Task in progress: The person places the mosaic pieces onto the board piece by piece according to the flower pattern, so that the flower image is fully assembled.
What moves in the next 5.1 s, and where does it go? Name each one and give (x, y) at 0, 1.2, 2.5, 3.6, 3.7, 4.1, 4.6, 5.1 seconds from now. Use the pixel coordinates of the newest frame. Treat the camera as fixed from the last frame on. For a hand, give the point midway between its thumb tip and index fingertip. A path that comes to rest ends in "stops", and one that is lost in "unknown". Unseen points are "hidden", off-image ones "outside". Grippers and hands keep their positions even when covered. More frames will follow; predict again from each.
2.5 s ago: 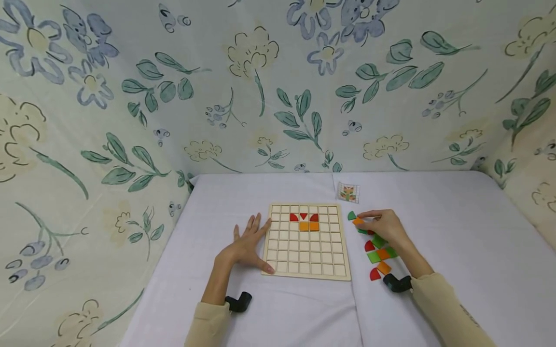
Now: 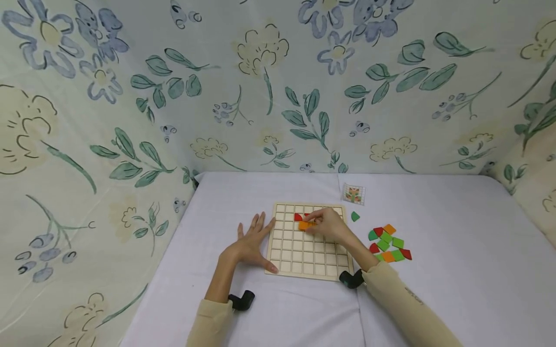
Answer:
orange square tile: (389, 229) (389, 229) (389, 229) (385, 225) (385, 224) (385, 222) (385, 221) (362, 218)
right hand: (309, 228) (306, 227) (400, 227) (393, 225) (393, 224) (395, 224) (395, 225) (371, 220)

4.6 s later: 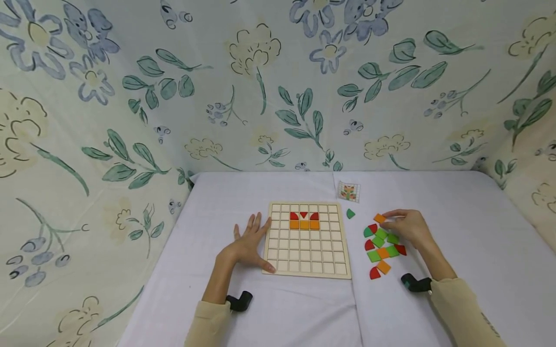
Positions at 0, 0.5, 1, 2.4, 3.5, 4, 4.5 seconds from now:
orange square tile: (380, 219) (357, 216) (310, 232) (304, 234) stops
right hand: (389, 222) (365, 218) (317, 234) (310, 236) (370, 225) (375, 232) (376, 233)

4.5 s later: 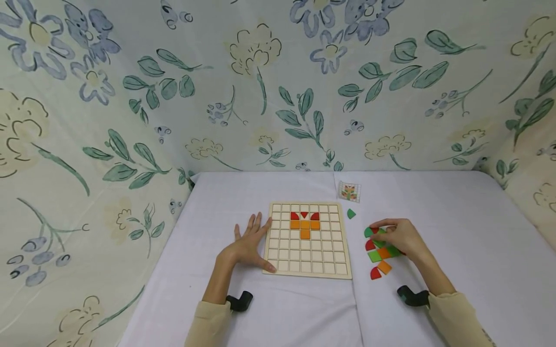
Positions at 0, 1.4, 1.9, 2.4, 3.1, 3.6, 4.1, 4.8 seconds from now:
dark green quarter-circle tile: (368, 232) (364, 229) (364, 227) (363, 227) (364, 226) (333, 229) (318, 234) (317, 234)
right hand: (377, 233) (374, 229) (374, 229) (373, 228) (372, 226) (341, 230) (325, 235) (324, 235)

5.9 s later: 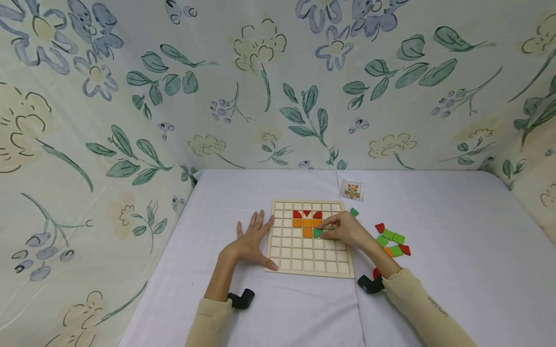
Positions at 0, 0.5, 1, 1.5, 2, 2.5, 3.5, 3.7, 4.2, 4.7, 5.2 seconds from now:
dark green quarter-circle tile: (354, 212) (354, 212) (354, 212) (353, 213) (354, 214) (353, 215) (336, 220) (321, 226) (300, 233) stops
right hand: (325, 234) (327, 230) (360, 217) (359, 215) (363, 215) (362, 217) (343, 222) (327, 228) (306, 236) stops

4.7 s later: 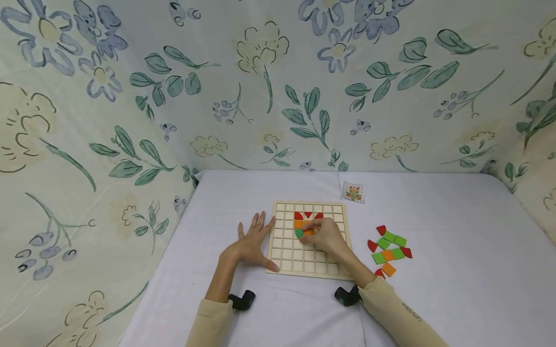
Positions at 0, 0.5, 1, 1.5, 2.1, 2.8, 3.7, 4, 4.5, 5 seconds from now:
light green square tile: (389, 236) (389, 236) (389, 236) (389, 236) (389, 236) (391, 236) (375, 231) (343, 236) (313, 243) (312, 245)
right hand: (306, 237) (305, 236) (310, 233) (368, 227) (399, 239) (400, 239) (383, 235) (352, 239) (320, 246) (318, 247)

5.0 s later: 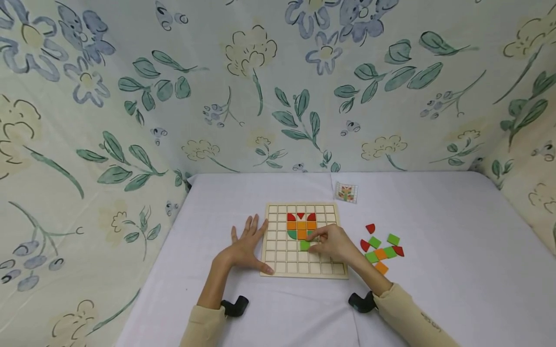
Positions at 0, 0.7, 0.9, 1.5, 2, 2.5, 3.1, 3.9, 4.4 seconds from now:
red quarter-circle tile: (370, 228) (370, 228) (370, 228) (370, 228) (368, 227) (366, 224) (364, 224) (339, 231) (315, 246)
right hand: (311, 247) (310, 244) (322, 237) (378, 229) (377, 229) (372, 227) (372, 225) (347, 232) (322, 247)

